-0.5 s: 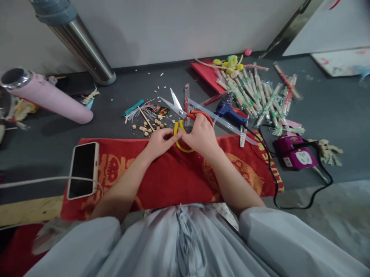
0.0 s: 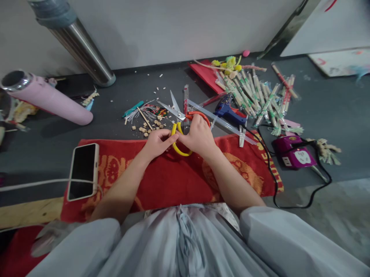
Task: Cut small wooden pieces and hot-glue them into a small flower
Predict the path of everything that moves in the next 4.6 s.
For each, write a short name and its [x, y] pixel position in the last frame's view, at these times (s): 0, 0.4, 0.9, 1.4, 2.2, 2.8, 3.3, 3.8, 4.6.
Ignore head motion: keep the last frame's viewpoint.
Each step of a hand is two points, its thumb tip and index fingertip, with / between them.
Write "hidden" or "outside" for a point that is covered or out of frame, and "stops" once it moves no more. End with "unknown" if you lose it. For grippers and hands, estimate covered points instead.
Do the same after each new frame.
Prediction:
scissors with red and yellow handles: [183, 119] [175, 127] [176, 130] [176, 131] [176, 131] [177, 131] [177, 131] [178, 133] [181, 127]
left hand: [180, 135]/[171, 144] [161, 124]/[159, 119] [159, 125]/[162, 127] [159, 126]/[163, 128] [158, 126]/[162, 128] [161, 125]/[165, 128] [162, 127]/[165, 129] [162, 129]/[166, 129] [161, 123]/[165, 121]
right hand: [173, 130]/[187, 122] [170, 139]/[181, 125] [171, 141]/[179, 132] [173, 140]/[179, 133] [169, 143]/[180, 131] [167, 144]/[180, 133] [168, 145]/[180, 133] [172, 141]/[181, 133] [174, 133]/[183, 133]

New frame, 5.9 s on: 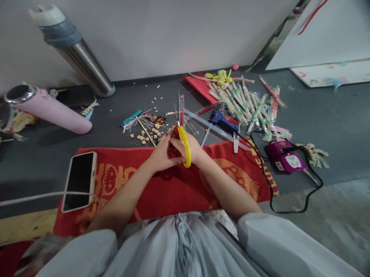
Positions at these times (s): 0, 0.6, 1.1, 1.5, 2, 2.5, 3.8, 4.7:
scissors with red and yellow handles: [180, 129] [179, 129] [176, 131] [176, 134] [175, 138] [175, 138] [174, 137] [181, 128]
left hand: [185, 163]/[177, 129] [183, 163]/[177, 129] [178, 159]/[171, 127] [161, 134]/[160, 132] [159, 135]/[163, 136] [159, 135]/[162, 138] [160, 132]/[161, 135] [183, 154]/[175, 156]
right hand: [171, 140]/[171, 139] [171, 141]/[173, 141] [172, 143]/[175, 136] [172, 142]/[181, 130] [165, 149]/[180, 134] [165, 150]/[178, 135] [163, 150]/[175, 133] [171, 134]/[186, 127]

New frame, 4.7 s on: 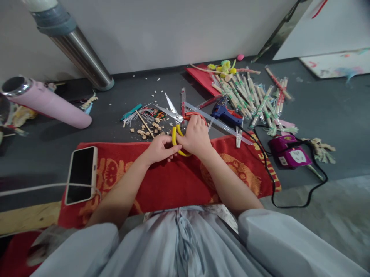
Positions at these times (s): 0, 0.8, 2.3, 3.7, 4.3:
scissors with red and yellow handles: [182, 122] [176, 129] [175, 132] stops
left hand: [183, 149]/[175, 151] [162, 128]/[162, 125] [160, 131]/[164, 134] stops
right hand: [172, 128]/[187, 122] [166, 139]/[179, 126] [163, 142]/[177, 130] stops

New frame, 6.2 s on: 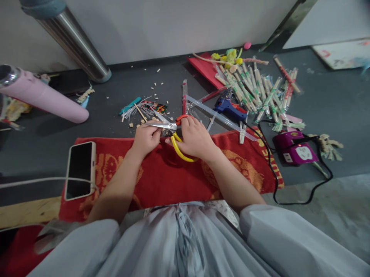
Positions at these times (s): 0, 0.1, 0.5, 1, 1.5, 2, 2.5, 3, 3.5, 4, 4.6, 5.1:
scissors with red and yellow handles: [177, 129] [177, 129] [176, 129] [176, 129] [177, 129] [177, 130] [178, 131] [180, 126] [182, 124] [184, 125] stops
left hand: [161, 127]/[165, 127] [161, 127]/[165, 128] [160, 127]/[160, 134] [161, 126]/[162, 132] [162, 126]/[162, 134] [162, 125]/[163, 131] [162, 125]/[163, 133] [158, 122]/[160, 128] [156, 121]/[157, 123] [154, 118]/[155, 119] stops
right hand: [166, 137]/[179, 125] [166, 136]/[179, 126] [168, 134]/[180, 128] [165, 137]/[178, 126] [166, 137]/[179, 127] [166, 137]/[179, 130] [167, 139]/[180, 132] [169, 136]/[183, 124] [176, 128]/[190, 123] [177, 129]/[191, 125] stops

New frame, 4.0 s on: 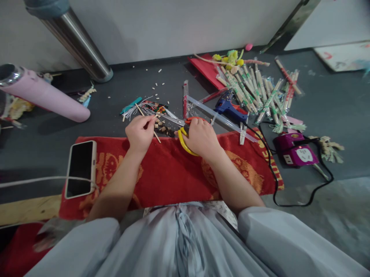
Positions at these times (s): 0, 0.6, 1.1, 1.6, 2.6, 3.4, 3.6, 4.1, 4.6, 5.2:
scissors with red and yellow handles: [184, 125] [184, 126] [184, 127] [185, 123] [178, 128] [178, 128] [177, 129] [177, 131] stops
left hand: [155, 118]/[156, 119] [156, 119]/[156, 120] [156, 119]/[157, 120] [159, 119]/[157, 124] [160, 125]/[162, 129] [165, 124]/[161, 122] [163, 122]/[161, 122] [159, 126]/[160, 130] [158, 126]/[158, 133] [158, 124]/[157, 131]
right hand: [177, 129]/[191, 125] [176, 131]/[190, 127] [176, 131]/[193, 127] [178, 127]/[192, 123] [168, 135]/[182, 129] [166, 132]/[182, 134] [165, 133]/[182, 135] [164, 139]/[182, 134] stops

